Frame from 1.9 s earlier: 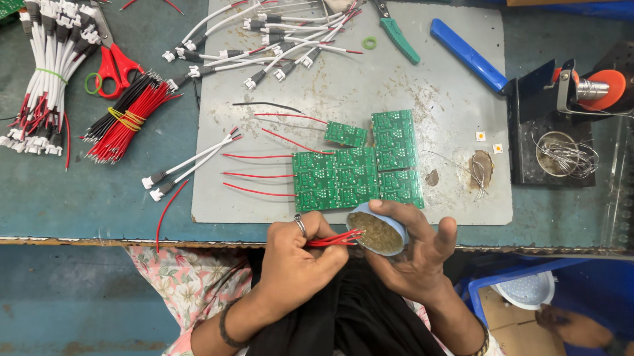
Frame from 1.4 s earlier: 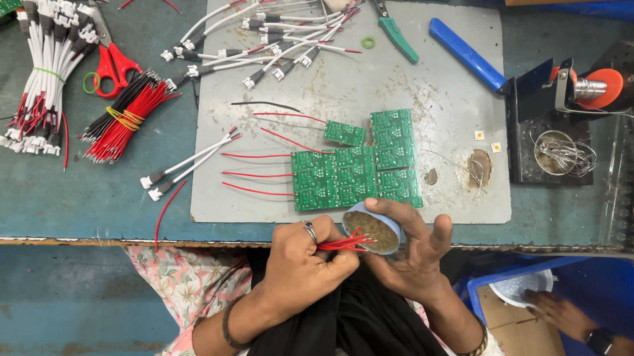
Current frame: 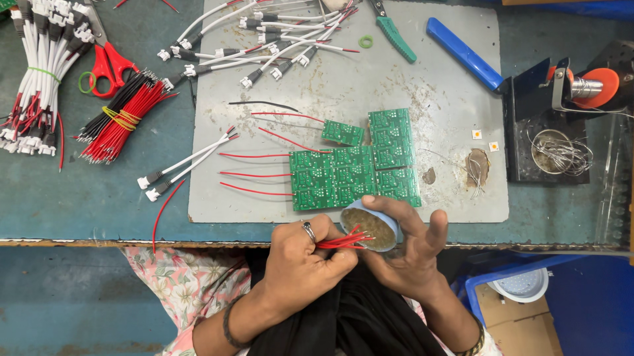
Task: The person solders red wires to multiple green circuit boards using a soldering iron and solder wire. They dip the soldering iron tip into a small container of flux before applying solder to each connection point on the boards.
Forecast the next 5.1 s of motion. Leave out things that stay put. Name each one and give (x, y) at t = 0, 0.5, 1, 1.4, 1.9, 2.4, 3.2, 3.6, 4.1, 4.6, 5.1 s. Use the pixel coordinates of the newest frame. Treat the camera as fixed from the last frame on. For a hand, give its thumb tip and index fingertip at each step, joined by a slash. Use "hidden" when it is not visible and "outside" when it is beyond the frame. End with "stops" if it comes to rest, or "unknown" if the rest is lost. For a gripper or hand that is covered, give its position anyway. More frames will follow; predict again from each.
small bunch of red wires: (341, 241) (335, 240) (338, 242) (338, 242) (340, 240) (336, 240) (256, 198) (256, 190) (289, 196) (316, 196) (345, 173)
small blue flux container: (371, 227) (380, 224) (372, 228) (373, 226) (370, 228) (379, 220) (474, 96) stops
left hand: (345, 244)/(325, 250) (340, 245)/(332, 251) (344, 247)/(329, 254) (343, 249)/(332, 253) (344, 246)/(334, 251) (341, 245)/(330, 250) (272, 200)/(261, 197) (263, 193)/(259, 184) (300, 194)/(293, 193) (319, 203)/(320, 192) (351, 176)/(347, 166)
right hand: (357, 240)/(442, 212) (364, 236)/(456, 211) (356, 238)/(446, 221) (358, 236)/(444, 216) (356, 237)/(443, 220) (366, 235)/(449, 206) (447, 116)/(522, 34) (599, 164)/outside (619, 165)/(631, 164) outside outside

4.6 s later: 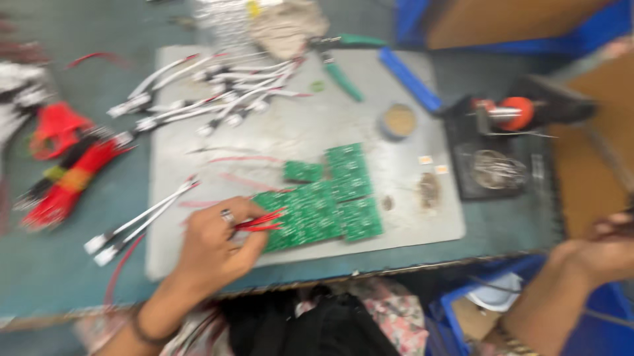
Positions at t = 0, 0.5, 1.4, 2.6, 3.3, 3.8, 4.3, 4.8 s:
small bunch of red wires: (258, 222) (287, 195) (291, 206) (294, 202) (288, 213) (292, 240) (291, 244) (294, 246)
blue-handled soldering iron: hidden (549, 246) (576, 266) (579, 263) (460, 209) (441, 214) (434, 214) (431, 212)
left hand: (261, 230)/(261, 218) (293, 198)/(288, 189) (295, 211)/(291, 199) (289, 210)/(293, 191) (282, 223)/(280, 210) (286, 235)/(290, 227) stops
right hand: outside/(614, 189) (576, 244)/(562, 245) (564, 246)/(554, 248) (580, 247)/(575, 253) (477, 203)/(470, 211) (450, 202)/(443, 207) (444, 203)/(436, 207) (440, 202)/(432, 206)

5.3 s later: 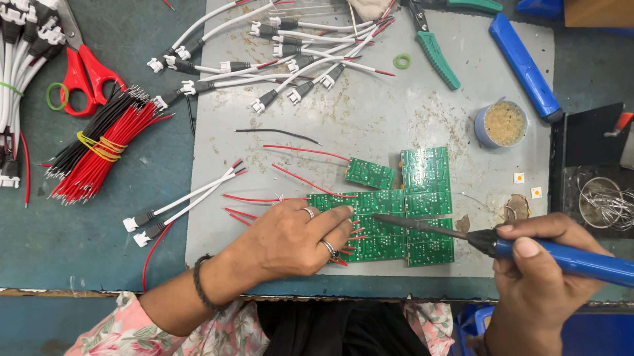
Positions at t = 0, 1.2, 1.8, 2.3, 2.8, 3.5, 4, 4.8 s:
blue-handled soldering iron: (507, 246) (482, 248) (483, 246) (482, 244) (487, 245) (481, 240) (488, 241) (480, 239)
left hand: (338, 243)/(342, 222) (331, 241)/(335, 220) (331, 239)/(327, 228) (336, 239)/(326, 232) stops
right hand: (527, 238)/(511, 237) (482, 236)/(481, 229) (488, 233)/(484, 232) (482, 232)/(480, 227) (493, 231)/(491, 231) (484, 228)/(480, 225) (497, 228)/(493, 231) (483, 225)/(481, 223)

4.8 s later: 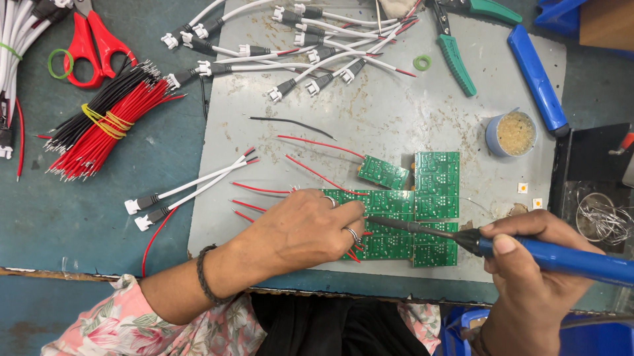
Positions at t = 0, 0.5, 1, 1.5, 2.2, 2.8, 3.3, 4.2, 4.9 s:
small bunch of red wires: (356, 247) (355, 247) (355, 246) (355, 246) (358, 232) (359, 249) (360, 259) (351, 259) (347, 258)
blue-handled soldering iron: (498, 246) (501, 248) (506, 249) (552, 265) (546, 287) (543, 283) (540, 280) (513, 275) (490, 280)
left hand: (350, 235)/(337, 231) (350, 234)/(337, 230) (353, 237)/(336, 231) (343, 234)/(337, 229) (354, 233)/(364, 221) (349, 248)/(370, 233) (355, 258)/(365, 247) (346, 258)/(359, 243) (343, 248)/(352, 239)
right hand: (503, 233)/(499, 230) (513, 237)/(505, 237) (522, 238)/(516, 234) (583, 263)/(570, 263) (565, 292)/(567, 296) (544, 284)/(575, 292) (547, 280)/(563, 288) (538, 273)/(520, 268) (498, 272)/(492, 266)

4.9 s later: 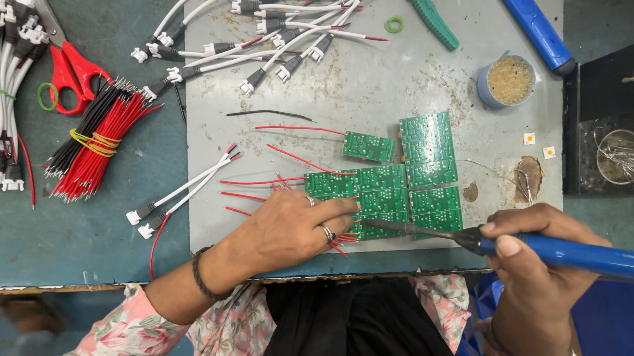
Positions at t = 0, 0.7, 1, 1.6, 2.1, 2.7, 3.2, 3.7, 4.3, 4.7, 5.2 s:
small bunch of red wires: (340, 239) (341, 240) (342, 239) (344, 241) (352, 242) (347, 236) (353, 236) (357, 234) (348, 238) stops
blue-handled soldering iron: (498, 244) (496, 250) (497, 246) (493, 252) outside outside outside (546, 246) (512, 235) (526, 238) (515, 237)
left hand: (335, 230)/(343, 219) (336, 231)/(344, 220) (334, 231)/(343, 220) (338, 231)/(337, 224) (334, 236)/(346, 225) (347, 232)/(356, 217) (351, 234)/(356, 217) (350, 226)/(343, 221) (351, 234)/(337, 225) (347, 226)/(340, 222) (348, 226)/(342, 222)
right hand: (505, 235)/(500, 229) (504, 239)/(503, 229) (502, 235)/(500, 225) (491, 242)/(499, 235) outside outside outside (568, 239)/(554, 237) (525, 224)/(514, 223) (546, 227)/(534, 227) (525, 227)/(518, 222)

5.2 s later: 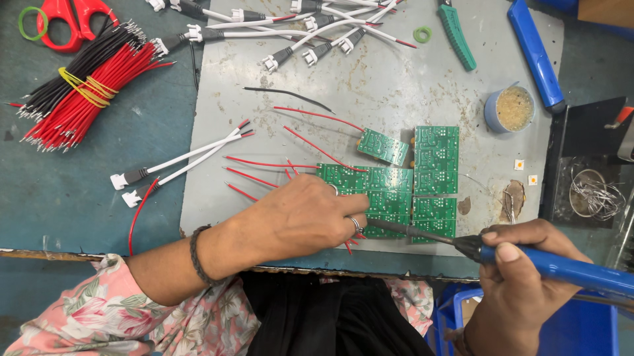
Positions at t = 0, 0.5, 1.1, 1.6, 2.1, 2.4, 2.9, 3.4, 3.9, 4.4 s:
blue-handled soldering iron: (497, 253) (498, 253) (496, 253) (507, 253) (525, 264) (515, 269) (499, 261) (498, 272) (501, 266) (492, 258)
right hand: (509, 246)/(500, 240) (510, 244)/(499, 244) (512, 243)/(502, 240) (529, 246)/(519, 245) (548, 256)/(550, 264) (537, 268)/(523, 266) (507, 253)/(498, 250) (508, 264)/(504, 257) (512, 260)/(501, 258) (499, 247)/(493, 241)

